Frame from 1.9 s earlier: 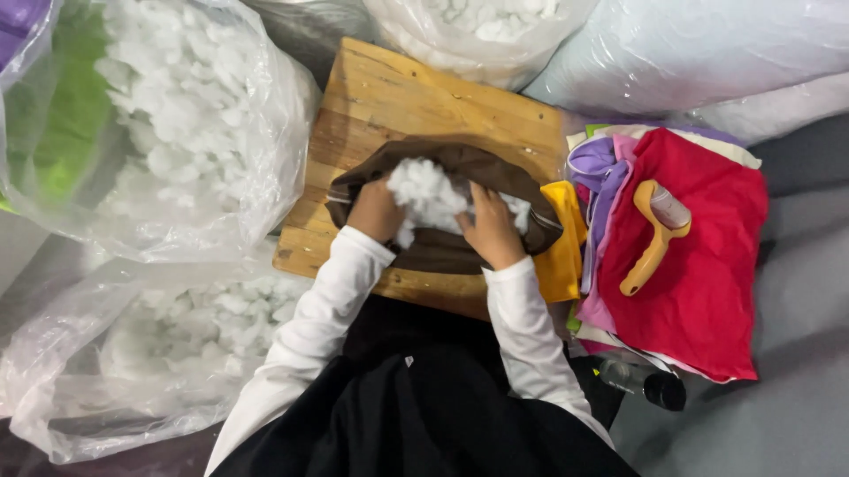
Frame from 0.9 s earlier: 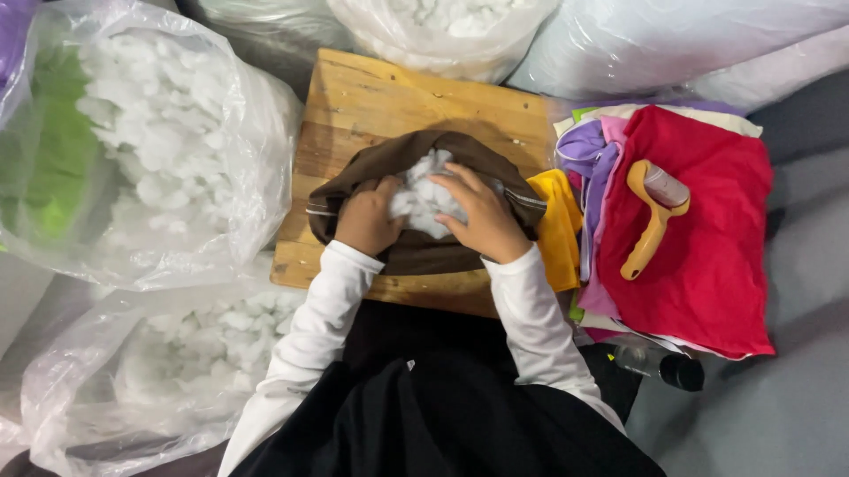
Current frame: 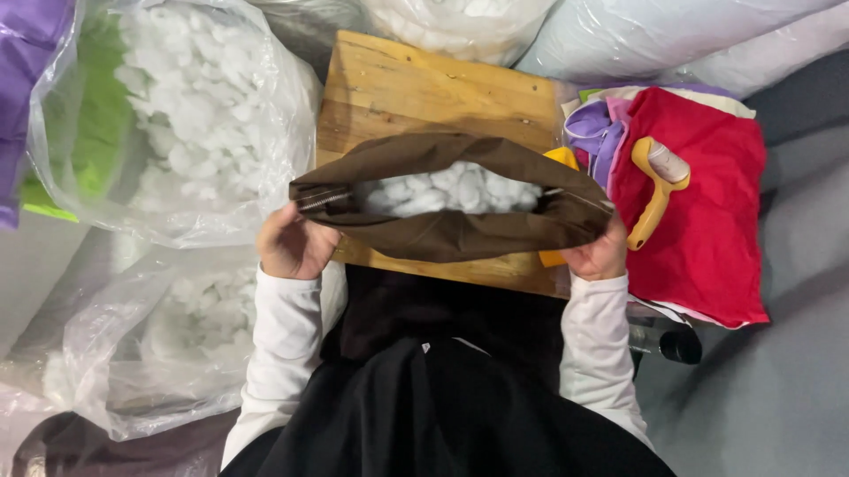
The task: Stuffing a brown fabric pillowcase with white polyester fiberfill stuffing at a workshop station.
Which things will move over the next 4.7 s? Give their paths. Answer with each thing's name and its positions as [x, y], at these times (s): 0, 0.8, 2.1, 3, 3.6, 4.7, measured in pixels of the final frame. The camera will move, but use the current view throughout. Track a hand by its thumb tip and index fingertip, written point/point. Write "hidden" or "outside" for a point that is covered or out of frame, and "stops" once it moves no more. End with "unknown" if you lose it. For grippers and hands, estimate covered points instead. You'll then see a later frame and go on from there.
brown fabric pillowcase: [451, 199] [489, 181] [437, 138] [437, 132] [440, 139] [481, 178]
left hand: [294, 208]/[317, 175] [322, 159]/[344, 132] [444, 242]/[447, 186] [449, 235]/[454, 176] [462, 255]/[449, 216] [390, 151]/[481, 142]
right hand: [581, 205]/[563, 194] [702, 142]/[707, 138] [413, 127]/[416, 88] [440, 89]/[437, 65] [497, 185]/[541, 151] [562, 224]/[603, 198]

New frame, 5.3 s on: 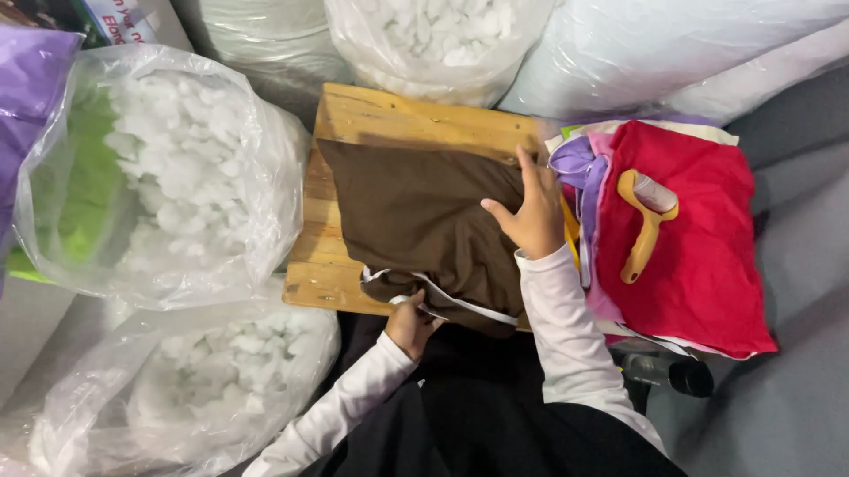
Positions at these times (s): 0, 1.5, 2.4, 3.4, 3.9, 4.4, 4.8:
brown fabric pillowcase: [431, 232] [430, 207] [435, 191] [429, 194] [435, 199] [440, 218] [429, 235]
left hand: [421, 286]/[425, 290] [411, 240]/[404, 232] [430, 177]/[424, 139] [399, 169]/[385, 139] [421, 235]/[404, 193] [438, 295]/[430, 292] [379, 297]/[379, 271]
right hand: [483, 205]/[517, 147] [462, 163]/[484, 123] [413, 205]/[422, 165] [464, 153]/[485, 116] [516, 208]/[529, 178] [462, 310]/[478, 264] [531, 268]/[524, 255]

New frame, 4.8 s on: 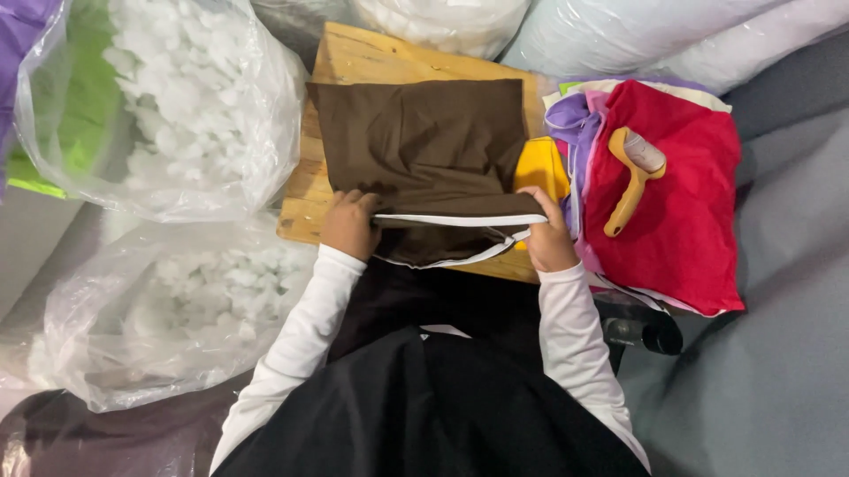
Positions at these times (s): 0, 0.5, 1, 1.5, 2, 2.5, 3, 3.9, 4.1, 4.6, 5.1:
brown fabric pillowcase: [427, 170] [437, 184] [455, 206] [453, 186] [434, 171] [429, 190] [422, 198] [427, 202] [425, 201] [425, 196] [431, 155]
clump of white fiberfill: hidden hidden [454, 223] [448, 205] [441, 185] [455, 204] [446, 211] [452, 209] [453, 211] [454, 211] [432, 162]
left hand: [375, 229]/[376, 202] [387, 221]/[390, 199] [383, 213]/[387, 214] [322, 189]/[337, 178] [378, 167]/[317, 140] [458, 349]/[464, 352] [501, 368]/[507, 361] [478, 361]/[478, 352] [477, 351]/[468, 353] [487, 277]/[479, 278] [366, 141]/[351, 122]
right hand: [524, 209]/[517, 194] [489, 242]/[481, 222] [552, 160]/[538, 170] [564, 135]/[554, 107] [517, 146]/[506, 147] [505, 128]/[495, 123] [489, 135]/[481, 131] [514, 141]/[506, 138] [515, 147]/[508, 143] [518, 152]/[514, 140] [519, 157]/[513, 153]

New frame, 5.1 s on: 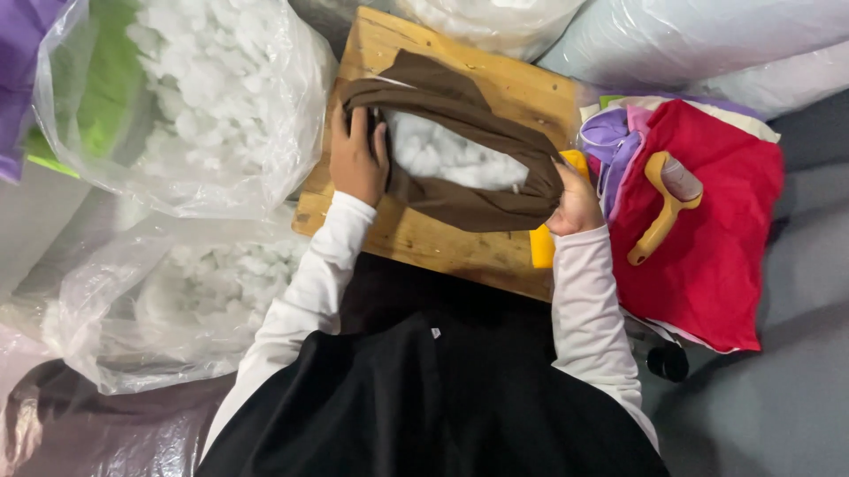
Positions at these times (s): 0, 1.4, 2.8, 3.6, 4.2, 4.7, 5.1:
brown fabric pillowcase: [451, 146] [439, 158] [455, 141] [303, 245] stops
clump of white fiberfill: [451, 154] [429, 168] [473, 160] [454, 162] stops
clump of white fiberfill: hidden hidden hidden hidden [213, 334] [237, 331] [173, 364]
left hand: [382, 127]/[367, 105] [383, 140]/[387, 107] [450, 161]/[453, 142] [416, 186]/[410, 153] [244, 368]/[186, 314] [237, 350]/[219, 313] [162, 356]/[123, 339]
right hand: [545, 154]/[538, 148] [451, 197]/[442, 183] [504, 164]/[498, 136] [485, 147]/[485, 134] [255, 343]/[190, 312] [230, 332]/[229, 326] [160, 339]/[158, 320]

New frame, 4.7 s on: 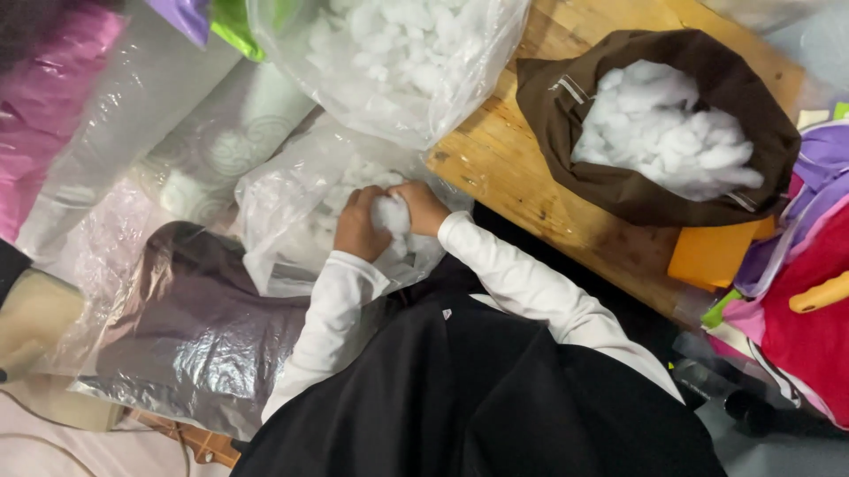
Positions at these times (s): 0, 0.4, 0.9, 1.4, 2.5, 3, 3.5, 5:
brown fabric pillowcase: [659, 126] [659, 126] [659, 126] [659, 126] [659, 126] [659, 126] [754, 73] [690, 115]
clump of white fiberfill: [391, 216] [398, 215] [756, 132] [702, 109] [717, 100] [700, 100] [703, 79] [699, 103]
left hand: [385, 233]/[383, 192] [411, 202]/[388, 171] [815, 120]/outside [669, 110]/[720, 64] [680, 65]/[630, 61] [749, 47]/[843, 1] [667, 36]/[640, 29] [665, 136]/[705, 76]
right hand: [388, 213]/[388, 208] [394, 187]/[388, 170] [771, 110]/[796, 64] [695, 149]/[729, 91] [777, 101]/[843, 52] [738, 149]/[733, 123] [754, 106]/[757, 116] [689, 115]/[690, 102]

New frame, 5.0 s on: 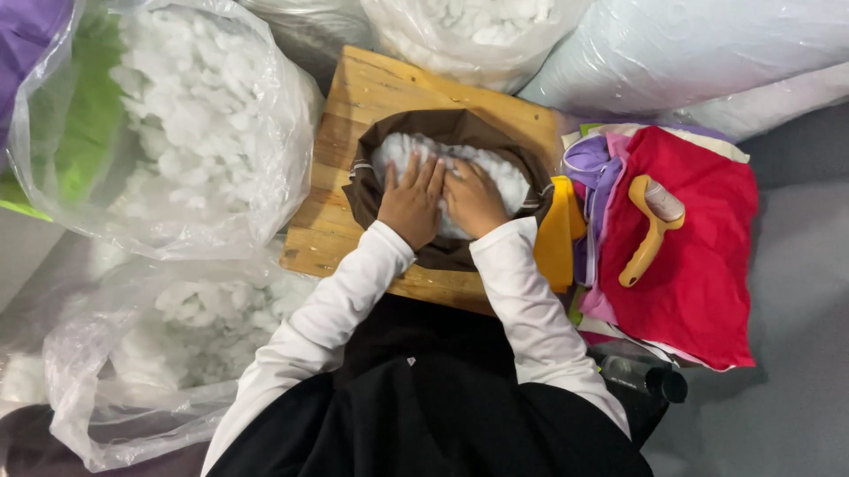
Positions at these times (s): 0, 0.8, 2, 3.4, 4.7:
brown fabric pillowcase: [448, 188] [467, 191] [463, 197] [447, 174] [450, 173]
clump of white fiberfill: [448, 179] [460, 188] [456, 200] [423, 177] [454, 161]
left hand: [436, 209]/[441, 160] [364, 161]/[368, 174] [332, 169]/[341, 150] [400, 174]/[416, 170] [428, 194]/[440, 150]
right hand: [447, 189]/[444, 179] [566, 203]/[559, 184] [540, 226]/[589, 170] [438, 190]/[428, 191] [484, 192]/[475, 172]

